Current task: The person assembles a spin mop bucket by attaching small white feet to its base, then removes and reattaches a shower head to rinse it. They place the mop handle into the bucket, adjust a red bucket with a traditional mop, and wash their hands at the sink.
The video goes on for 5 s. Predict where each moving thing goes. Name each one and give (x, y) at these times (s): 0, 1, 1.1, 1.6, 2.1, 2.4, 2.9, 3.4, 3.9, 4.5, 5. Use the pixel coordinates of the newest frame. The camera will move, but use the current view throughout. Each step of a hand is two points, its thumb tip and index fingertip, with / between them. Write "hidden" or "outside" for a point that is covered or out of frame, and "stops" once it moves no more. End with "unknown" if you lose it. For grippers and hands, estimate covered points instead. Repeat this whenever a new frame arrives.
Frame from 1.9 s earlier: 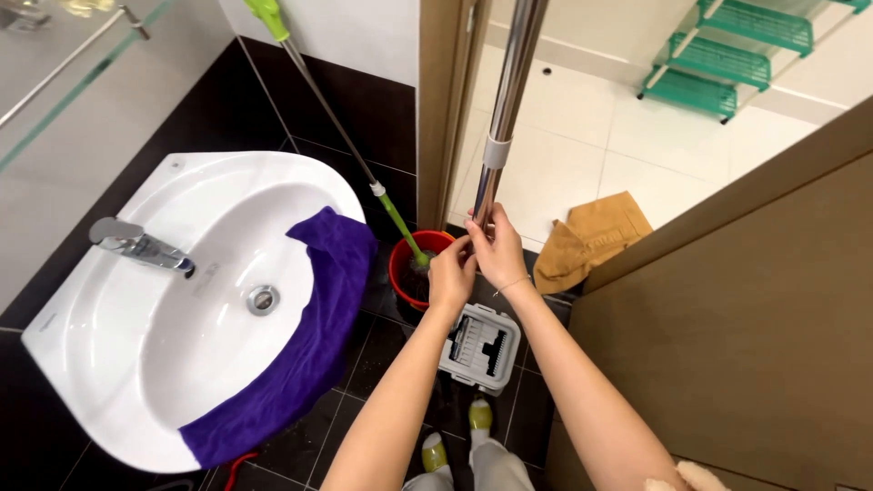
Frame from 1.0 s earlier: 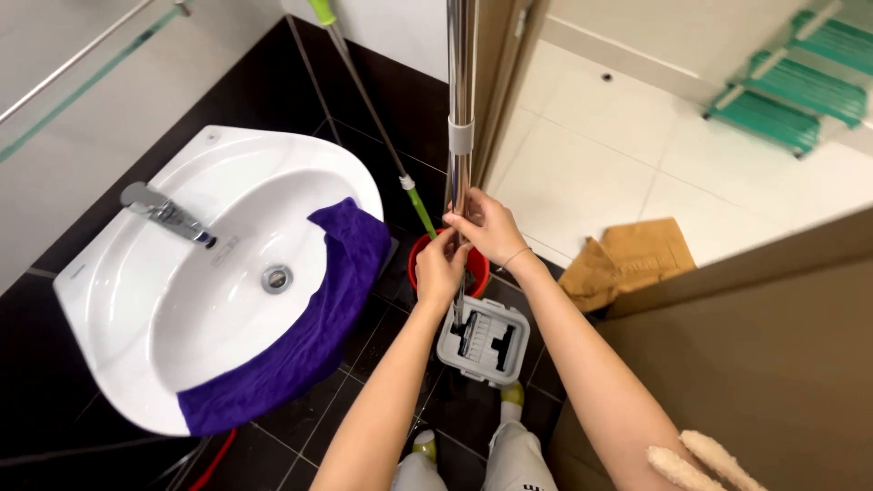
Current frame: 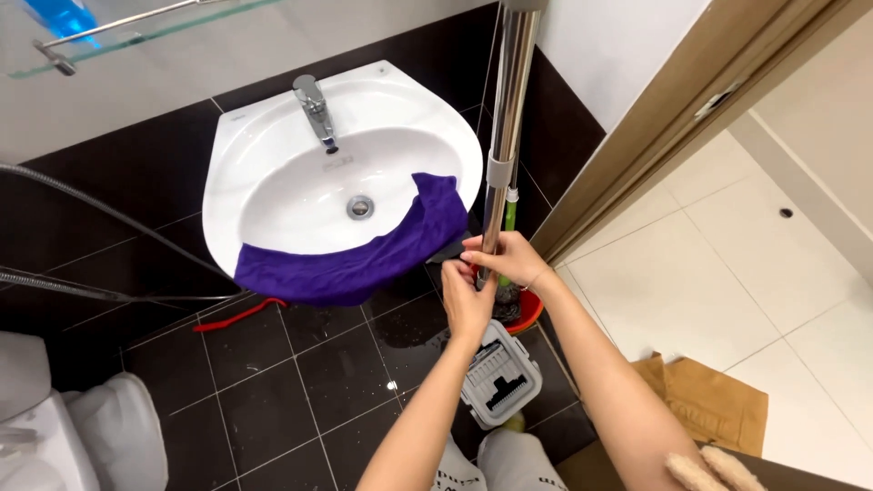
flat mop with steel handle: (499, 175) (492, 285) stops
left hand: (495, 274)/(467, 273) (525, 286)/(509, 286) (526, 291)/(510, 289) (496, 299)/(478, 292) (497, 297)/(484, 289) (523, 305)/(513, 293) (541, 346)/(540, 331) (511, 375)/(515, 371) (432, 340)/(433, 339) (423, 292)/(422, 288) (426, 273)/(428, 266)
right hand: (463, 257)/(463, 239) (562, 283)/(561, 281) (566, 292)/(567, 295) (531, 324)/(543, 330) (520, 301)/(524, 296) (540, 307)/(544, 301) (553, 347)/(558, 338) (519, 381)/(520, 380) (438, 340)/(440, 338) (435, 293)/(438, 291) (429, 278)/(434, 270)

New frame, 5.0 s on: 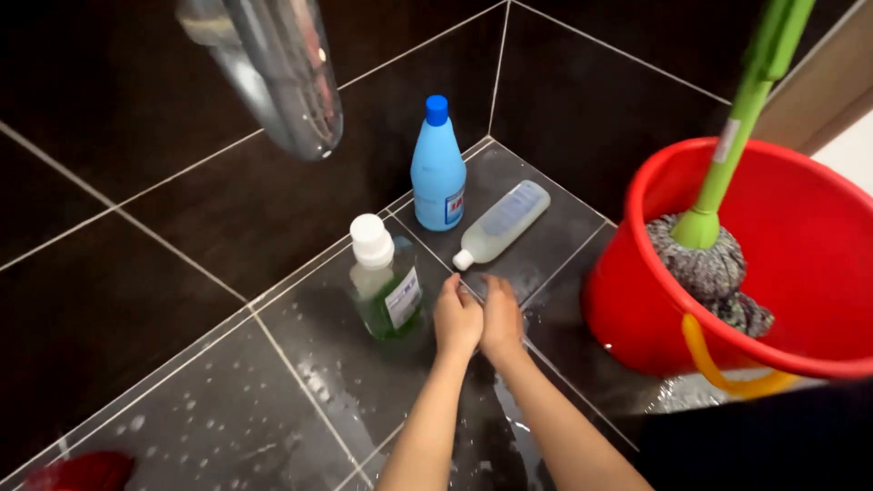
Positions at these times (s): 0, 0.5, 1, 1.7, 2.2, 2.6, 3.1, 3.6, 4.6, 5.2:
red bucket with yellow handle: (737, 266) (737, 266) (737, 266) (737, 266) (737, 266) (741, 273) (747, 282) (678, 250) (531, 161) (504, 143)
small translucent white bottle: (503, 224) (504, 226) (502, 238) (459, 289) (458, 301) stops
left hand: (462, 290)/(459, 275) (450, 282)/(447, 269) (441, 300)/(435, 285) (468, 321)/(443, 297) (494, 325)/(489, 325) (659, 303)/(629, 300) (683, 316)/(655, 305) (622, 294)/(600, 291) (525, 198)/(511, 208) (508, 176)/(496, 186)
right hand: (476, 296)/(481, 277) (454, 288)/(453, 277) (457, 300)/(443, 275) (457, 274)/(493, 229) (520, 300)/(553, 280) (688, 329)/(682, 373) (664, 344)/(713, 399) (638, 318)/(671, 357) (551, 215)/(566, 221) (543, 188)/(563, 206)

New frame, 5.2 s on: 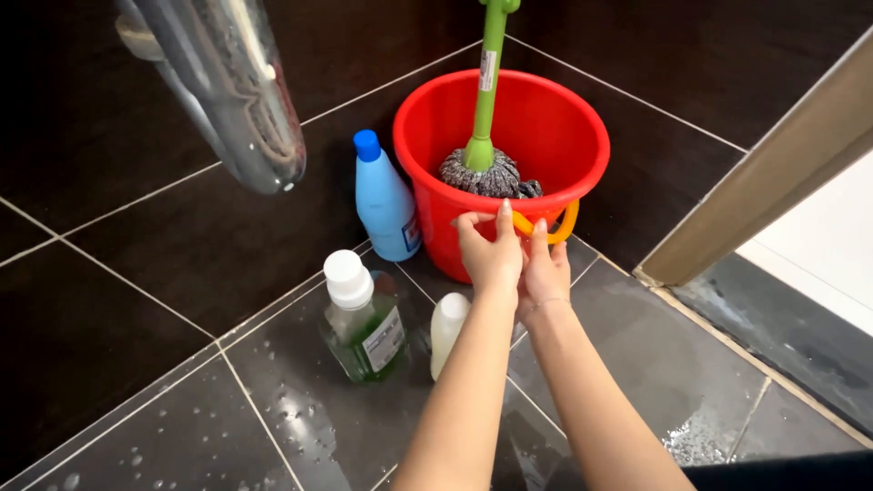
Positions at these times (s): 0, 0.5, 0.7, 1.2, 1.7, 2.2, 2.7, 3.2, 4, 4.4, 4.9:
grey and blue wringer bucket: (791, 477) (791, 477) (791, 477) (791, 477) (791, 477) (795, 470) (757, 424) (671, 325) (597, 244) (580, 240) (584, 230)
left hand: (502, 205)/(489, 215) (538, 244)/(514, 242) (537, 259)/(517, 255) (582, 343)/(570, 325) outside/(855, 411) outside outside (870, 377)/(748, 300) (770, 197)/(685, 132) (753, 165)/(693, 155) (751, 139)/(699, 125)
right hand: (539, 218)/(559, 237) (548, 233)/(556, 249) (566, 262)/(555, 272) (610, 386)/(589, 348) outside outside outside outside (852, 172)/(833, 142) (821, 133)/(856, 134) (842, 140)/(867, 130)

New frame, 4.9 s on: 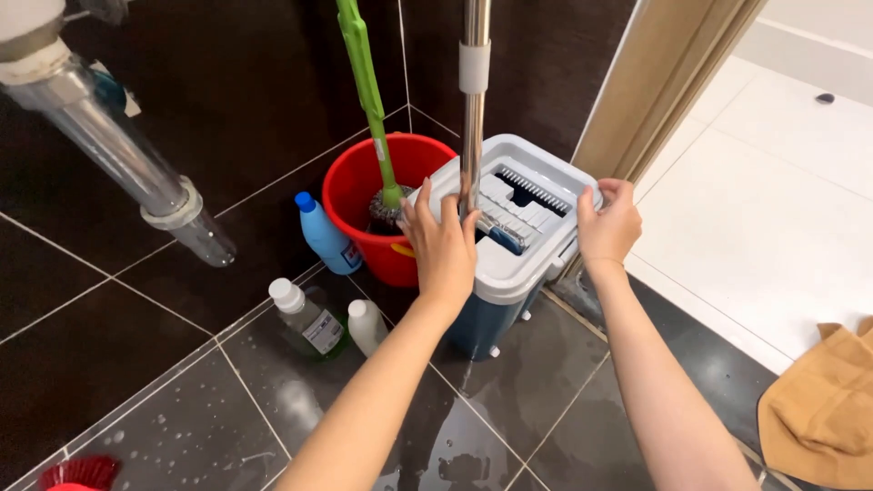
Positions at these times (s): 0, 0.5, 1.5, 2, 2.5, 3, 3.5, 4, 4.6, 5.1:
grey and blue wringer bucket: (509, 237) (508, 237) (511, 238) (504, 235) (505, 234) (500, 241) (502, 248) (499, 257) (506, 275) (505, 283)
flat mop with steel handle: (473, 82) (473, 82) (473, 82) (473, 82) (473, 82) (473, 82) (473, 82) (537, 179) (606, 164) (650, 162)
left hand: (479, 213)/(459, 204) (479, 222)/(453, 198) (476, 230)/(444, 193) (475, 236)/(448, 200) (447, 227)/(418, 190) (440, 227)/(408, 199) (452, 245)/(438, 220) (455, 267)/(433, 226) (444, 223)/(416, 196) (425, 264)/(423, 242)
right hand: (590, 192)/(603, 186) (582, 197)/(602, 191) (560, 221)/(585, 209) (503, 232)/(518, 206) (511, 244)/(588, 228) (531, 274)/(567, 240) (510, 299)/(577, 231) (521, 234)/(549, 189) (565, 233)/(579, 194) (603, 210)/(594, 191)

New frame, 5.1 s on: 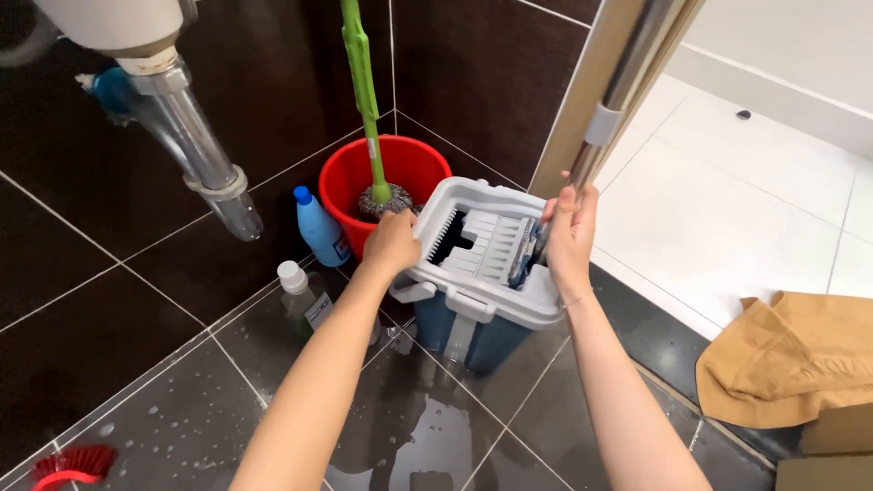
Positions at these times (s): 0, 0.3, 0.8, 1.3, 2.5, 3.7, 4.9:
grey and blue wringer bucket: (484, 267) (487, 270) (483, 276) (470, 262) (469, 234) (494, 211) (518, 195)
flat mop with steel handle: (602, 125) (639, 119) (557, 67) stops
left hand: (420, 244)/(417, 226) (434, 285)/(402, 237) (422, 251)/(415, 209) (410, 258)/(387, 204) (425, 240)/(400, 204) (454, 195)/(437, 160) (414, 299)/(389, 278)
right hand: (570, 189)/(562, 176) (590, 181)/(594, 171) (567, 242)/(603, 229) (543, 240)/(576, 235) (531, 204)/(556, 188) (550, 183)/(577, 179) (461, 301)/(468, 282)

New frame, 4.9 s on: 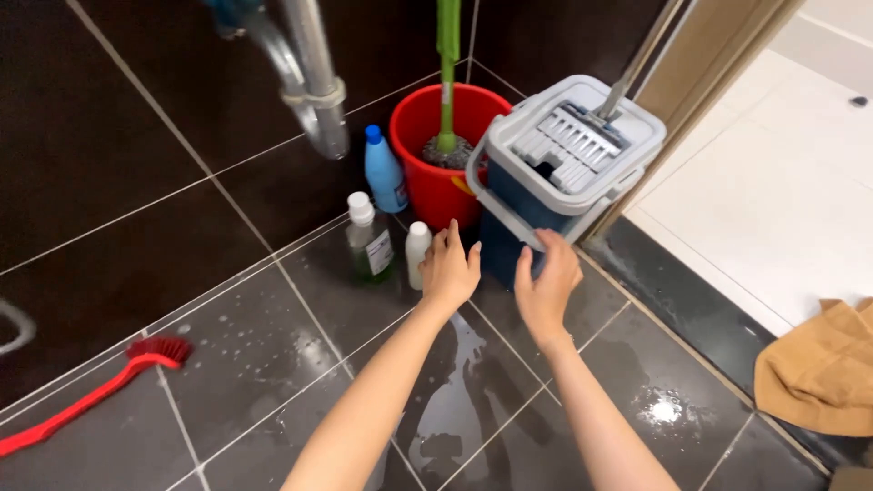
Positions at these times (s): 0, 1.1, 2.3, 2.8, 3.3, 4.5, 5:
left hand: (477, 245)/(452, 223) outside/(830, 30) outside outside outside outside outside
right hand: (525, 251)/(535, 233) (803, 64)/(771, 51) unknown

